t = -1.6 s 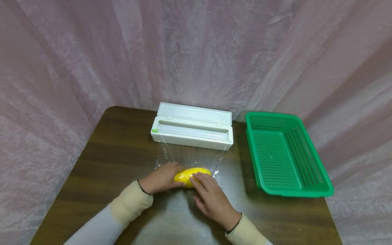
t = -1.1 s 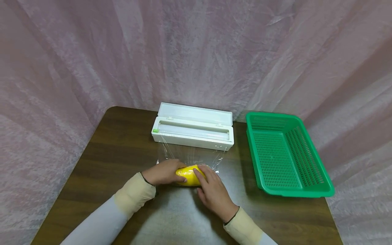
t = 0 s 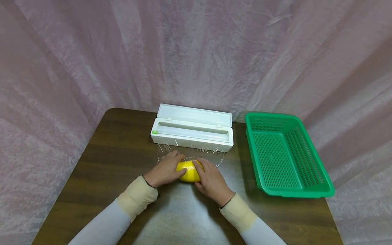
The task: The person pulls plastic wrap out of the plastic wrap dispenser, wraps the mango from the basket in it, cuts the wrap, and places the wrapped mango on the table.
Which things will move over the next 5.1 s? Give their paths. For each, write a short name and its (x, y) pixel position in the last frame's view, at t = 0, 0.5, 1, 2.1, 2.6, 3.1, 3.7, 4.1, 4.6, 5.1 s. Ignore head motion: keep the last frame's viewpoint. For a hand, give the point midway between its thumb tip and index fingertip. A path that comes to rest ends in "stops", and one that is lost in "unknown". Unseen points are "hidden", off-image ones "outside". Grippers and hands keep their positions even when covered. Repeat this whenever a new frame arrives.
yellow mango: (190, 171) (191, 169) (192, 166) (192, 163) (194, 159) (193, 156) (191, 153) (192, 150) (193, 148) (195, 146)
clear plastic wrap sheet: (190, 154) (190, 153) (191, 152) (191, 151) (192, 149) (192, 146) (191, 145) (192, 144) (193, 143) (195, 142)
left hand: (184, 164) (185, 166) (186, 166) (187, 163) (186, 159) (186, 156) (188, 153) (188, 151) (188, 145) (190, 145)
right hand: (193, 171) (192, 168) (191, 164) (193, 162) (196, 159) (196, 153) (193, 159) (197, 152) (199, 149) (200, 148)

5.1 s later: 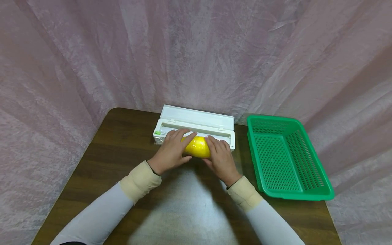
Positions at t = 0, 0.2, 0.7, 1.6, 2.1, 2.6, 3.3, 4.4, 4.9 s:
yellow mango: (197, 147) (198, 146) (201, 142) (201, 139) (201, 137) (199, 133) (201, 130) (203, 123) (204, 120)
clear plastic wrap sheet: (197, 143) (197, 142) (200, 140) (200, 138) (200, 136) (199, 133) (201, 131) (201, 127) (203, 125)
left hand: (192, 146) (193, 148) (193, 144) (192, 137) (192, 136) (193, 132) (193, 128) (195, 122) (196, 119)
right hand: (202, 149) (203, 148) (204, 145) (204, 139) (204, 137) (204, 136) (207, 130) (209, 125) (211, 122)

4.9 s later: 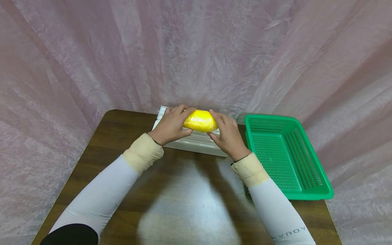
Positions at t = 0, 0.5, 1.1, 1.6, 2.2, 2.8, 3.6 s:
yellow mango: (200, 120) (201, 116) (203, 112) (203, 109) (204, 105) (206, 109) (202, 135)
clear plastic wrap sheet: (199, 126) (200, 123) (200, 121) (200, 119) (201, 116) (202, 119) (198, 137)
left hand: (192, 120) (193, 115) (194, 111) (195, 108) (196, 104) (196, 107) (191, 134)
right hand: (207, 122) (209, 118) (210, 114) (211, 111) (213, 108) (215, 112) (212, 139)

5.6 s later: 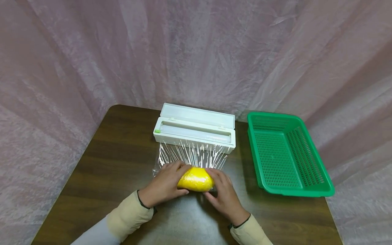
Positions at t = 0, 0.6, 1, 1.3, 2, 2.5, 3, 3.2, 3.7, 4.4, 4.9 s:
yellow mango: (196, 180) (196, 178) (195, 176) (194, 175) (195, 171) (198, 166) (200, 163) (200, 162) (199, 160) (199, 155) (199, 154)
clear plastic wrap sheet: (193, 161) (193, 160) (194, 159) (194, 158) (193, 156) (195, 153) (195, 151) (196, 150) (196, 149) stops
left hand: (189, 179) (189, 177) (189, 175) (190, 173) (189, 169) (192, 165) (191, 162) (191, 160) (190, 156) (192, 154) (193, 152)
right hand: (203, 181) (202, 180) (201, 177) (199, 176) (199, 174) (202, 165) (203, 161) (203, 159) (202, 156) (200, 158) (202, 155)

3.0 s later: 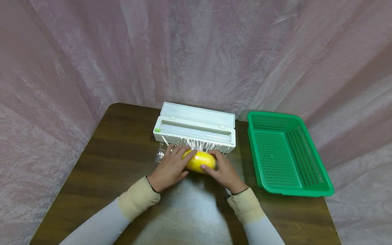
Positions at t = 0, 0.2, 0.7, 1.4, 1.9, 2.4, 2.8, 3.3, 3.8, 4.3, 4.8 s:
yellow mango: (200, 162) (200, 161) (199, 159) (199, 155) (199, 153) (201, 150) (201, 150) (199, 150) stops
left hand: (191, 161) (191, 159) (190, 156) (192, 153) (193, 151) (194, 150) (191, 149) (191, 150) (191, 151) (191, 152) (190, 154)
right hand: (202, 160) (203, 159) (202, 155) (200, 157) (202, 154) (203, 150) (203, 152) (202, 152) (201, 153) stops

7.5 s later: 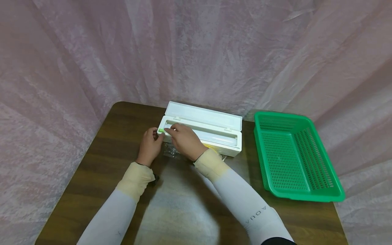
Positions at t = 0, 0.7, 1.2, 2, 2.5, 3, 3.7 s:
right hand: (167, 133) (159, 132) (161, 133) (164, 133) stops

